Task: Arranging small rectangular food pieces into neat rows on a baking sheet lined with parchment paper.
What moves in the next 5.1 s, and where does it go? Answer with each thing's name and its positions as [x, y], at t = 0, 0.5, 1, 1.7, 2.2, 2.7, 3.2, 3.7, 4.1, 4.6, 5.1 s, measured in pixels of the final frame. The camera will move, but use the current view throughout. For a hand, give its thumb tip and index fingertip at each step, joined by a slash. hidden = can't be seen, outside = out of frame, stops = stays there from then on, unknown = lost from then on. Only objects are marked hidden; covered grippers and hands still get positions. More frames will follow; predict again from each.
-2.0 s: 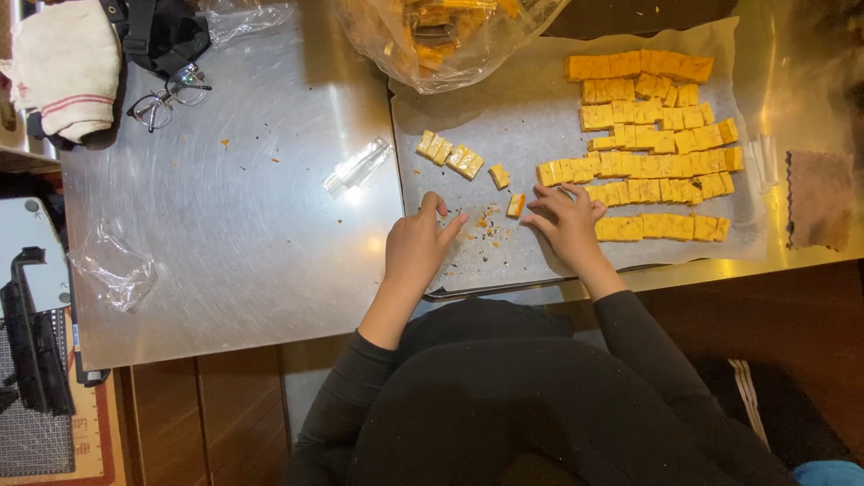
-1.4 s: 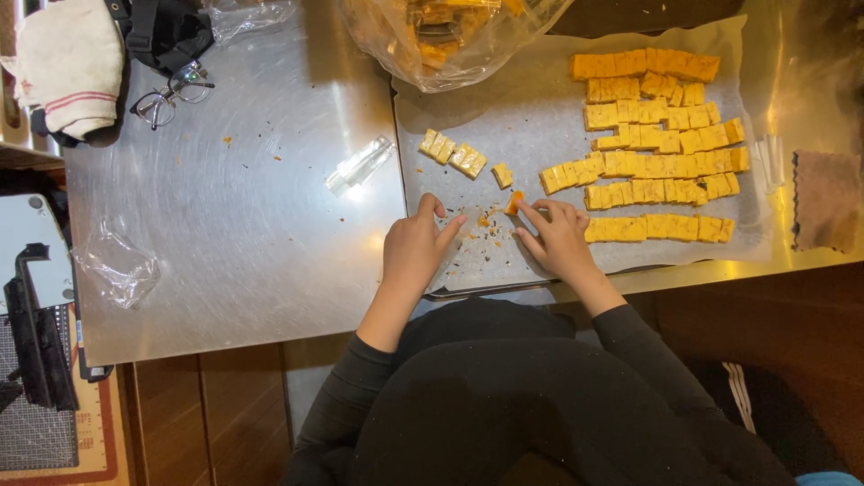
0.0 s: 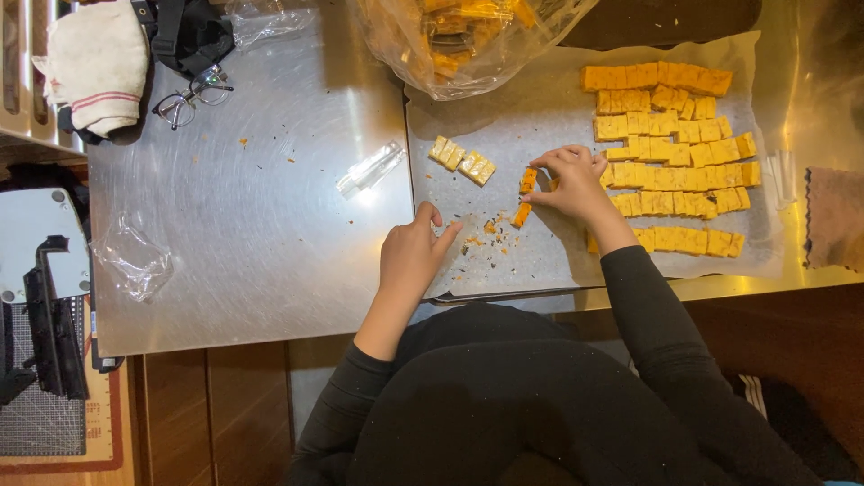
orange food piece with dark specks: [528, 181] [517, 179] [515, 181] [525, 175] [529, 171] [529, 171] [528, 172] [526, 172] [551, 201] [544, 231] [536, 247]
small clear plastic wrapper: [462, 225] [461, 225] [463, 226] [486, 224] [498, 218] [489, 235] [473, 224] [486, 231] [495, 235] [494, 257] [499, 264]
left hand: [462, 228]/[438, 231] [461, 229]/[437, 232] [462, 228]/[438, 231] [480, 222]/[472, 233] [483, 220]/[479, 230] [489, 232]/[488, 235] [464, 219]/[457, 222] [471, 233]/[463, 238] [479, 236]/[478, 243] [491, 239]/[495, 256] [502, 238]/[505, 261]
right hand: [526, 199]/[532, 169] [527, 186]/[515, 170] [517, 192]/[514, 171] [518, 192]/[515, 169] [507, 223]/[501, 201] [489, 252]/[483, 251] [531, 182]/[547, 169] [525, 184]/[537, 173] [555, 212]/[557, 188] [551, 238]/[547, 214] [550, 239]/[537, 230]

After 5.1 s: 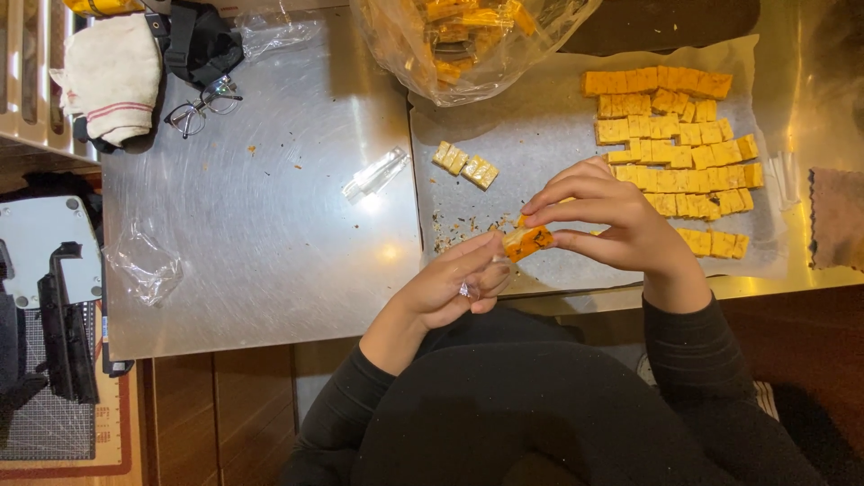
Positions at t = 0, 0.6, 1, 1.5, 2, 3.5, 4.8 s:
orange food piece with dark specks: [528, 243] [500, 233] [514, 219] [509, 199] [505, 215] hidden hidden
small clear plastic wrapper: [494, 262] [484, 253] [505, 245] [491, 214] [496, 223] hidden hidden
left hand: [496, 236]/[499, 258] [487, 224]/[505, 235] [510, 220]/[538, 210] [510, 230]/[503, 189] [507, 230]/[512, 199] [370, 155]/[355, 134] [357, 197]/[361, 183]
right hand: [542, 236]/[530, 227] [527, 256]/[513, 221] [529, 214]/[530, 203] [532, 182]/[533, 182] [528, 215]/[543, 195] [554, 198]/[551, 197] [483, 208]/[478, 197]

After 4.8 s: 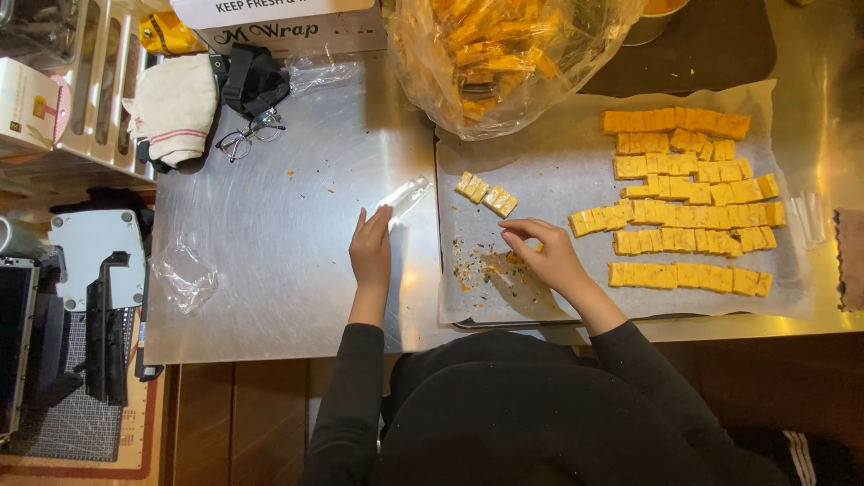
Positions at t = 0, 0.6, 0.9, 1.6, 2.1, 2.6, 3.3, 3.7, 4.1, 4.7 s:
yellow food piece with orange side: [549, 244] [549, 244] [549, 244] [549, 244] hidden hidden [538, 239] [545, 227] [546, 221] [564, 237]
small clear plastic wrapper: [393, 207] [526, 238] [530, 243] [544, 265] [542, 252] [539, 237] [521, 237] [524, 234] [517, 239] [530, 247]
left hand: [386, 222]/[390, 209] [521, 228]/[524, 219] [536, 235]/[536, 228] [540, 263]/[538, 233] [547, 246]/[539, 238] [534, 231]/[512, 235] [512, 231]/[503, 238] [512, 235]/[502, 240] [507, 235]/[498, 242] [520, 248]/[512, 254]
right hand: [505, 236]/[500, 226] [537, 236]/[550, 235] [541, 234]/[532, 203] [555, 262]/[556, 264] [543, 263]/[534, 246] [546, 233]/[548, 230] [542, 241]/[548, 234] [546, 241]/[547, 225] [551, 230]/[554, 214] [576, 242]/[586, 223]

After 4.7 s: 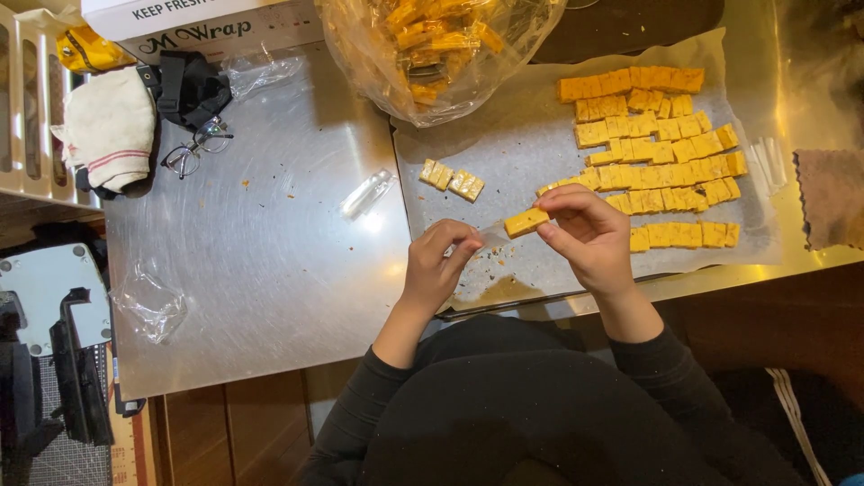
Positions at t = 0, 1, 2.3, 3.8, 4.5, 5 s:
yellow food piece with orange side: [525, 221] [521, 232] [504, 238] [513, 192] hidden hidden
small clear plastic wrapper: [491, 236] [492, 246] [493, 245] [504, 204] hidden hidden
small clear plastic wrapper: hidden hidden hidden hidden [371, 193] [460, 215]
left hand: [481, 240]/[474, 246] [484, 247]/[482, 250] [511, 258]/[503, 222] [378, 205]/[364, 192] [359, 206]/[357, 190] [454, 230]/[434, 193]
right hand: [535, 226]/[543, 206] [533, 236]/[526, 222] [511, 247]/[514, 223] [526, 190]/[526, 182] [442, 104]/[453, 59] [478, 218]/[484, 181]

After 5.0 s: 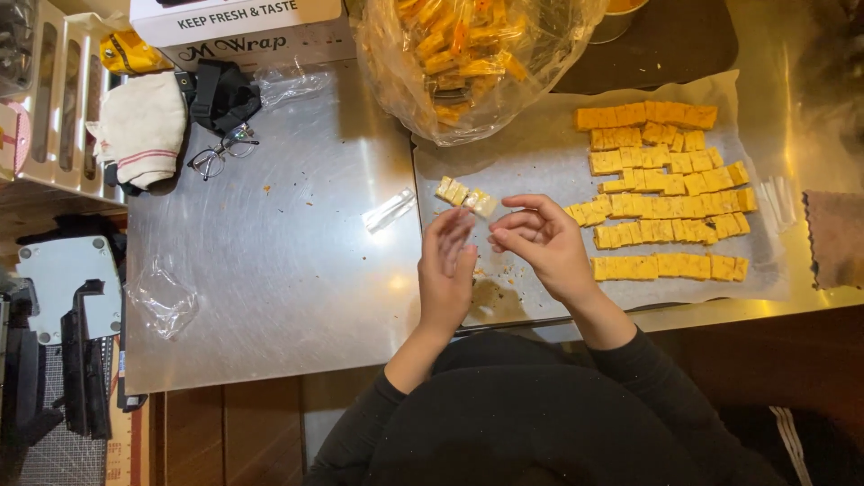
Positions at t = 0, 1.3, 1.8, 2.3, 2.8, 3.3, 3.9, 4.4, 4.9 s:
yellow food piece with orange side: [489, 208] [489, 208] [489, 208] [489, 208] [488, 212] [493, 216] [502, 224] [509, 229] [516, 241]
joined pair of yellow food pieces: [475, 201] [475, 201] [475, 201] [475, 201] [475, 201] [478, 211] [486, 222] stops
small clear plastic wrapper: [479, 232] [515, 272] [510, 271] [494, 268] [470, 271] [477, 273] [482, 271] stops
left hand: [473, 246]/[456, 210] [519, 272]/[508, 268] [519, 278]/[506, 274] [496, 263]/[483, 263] [472, 267]/[458, 271] [481, 264]/[467, 269] [483, 267]/[468, 273] [479, 265]/[465, 270] [484, 258]/[475, 261]
right hand: [496, 236]/[503, 202] [520, 279]/[510, 276] [518, 275]/[515, 278] [498, 271]/[498, 267] [483, 222]/[490, 201] [489, 226]/[492, 197] [500, 237]/[502, 215] [507, 245]/[504, 218] [527, 246]/[525, 234]

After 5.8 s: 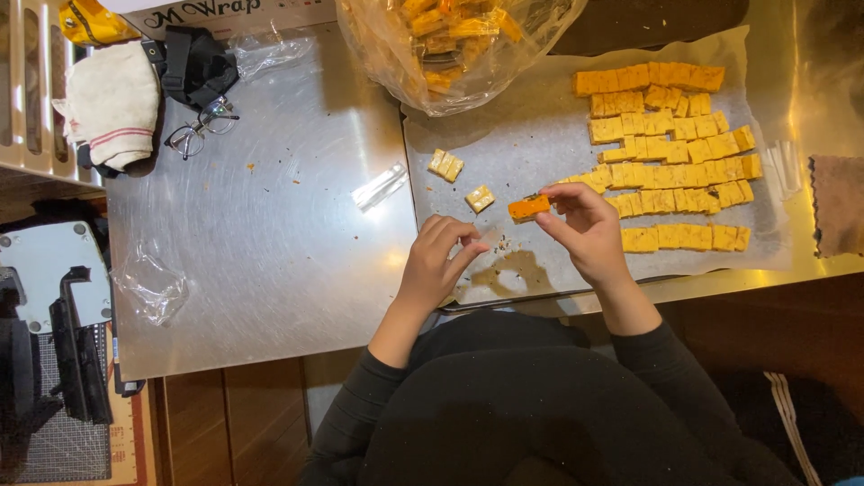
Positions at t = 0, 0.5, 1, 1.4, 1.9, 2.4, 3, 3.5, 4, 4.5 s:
yellow food piece with orange side: [528, 208] [539, 226] [532, 228] [530, 228] [535, 232] [537, 245] [516, 218] [530, 209] stops
small clear plastic wrapper: [489, 246] [497, 268] [493, 266] [493, 265] [504, 254] [497, 268] [478, 239] [490, 256] [488, 278] [511, 267]
left hand: [487, 244]/[478, 239] [496, 251]/[503, 259] [485, 251]/[500, 260] [485, 251]/[499, 262] [487, 239]/[499, 266] [493, 239]/[497, 268] [477, 232]/[472, 241] [497, 251]/[489, 251] [507, 260]/[505, 262] [506, 260]/[502, 258]
right hand: [534, 218]/[542, 192] [545, 235]/[551, 208] [538, 239]/[542, 210] [535, 242]/[540, 212] [545, 244]/[548, 210] [544, 251]/[537, 232] [521, 233]/[524, 213] [528, 233]/[524, 206] [514, 298]/[509, 261] [524, 278]/[527, 246]

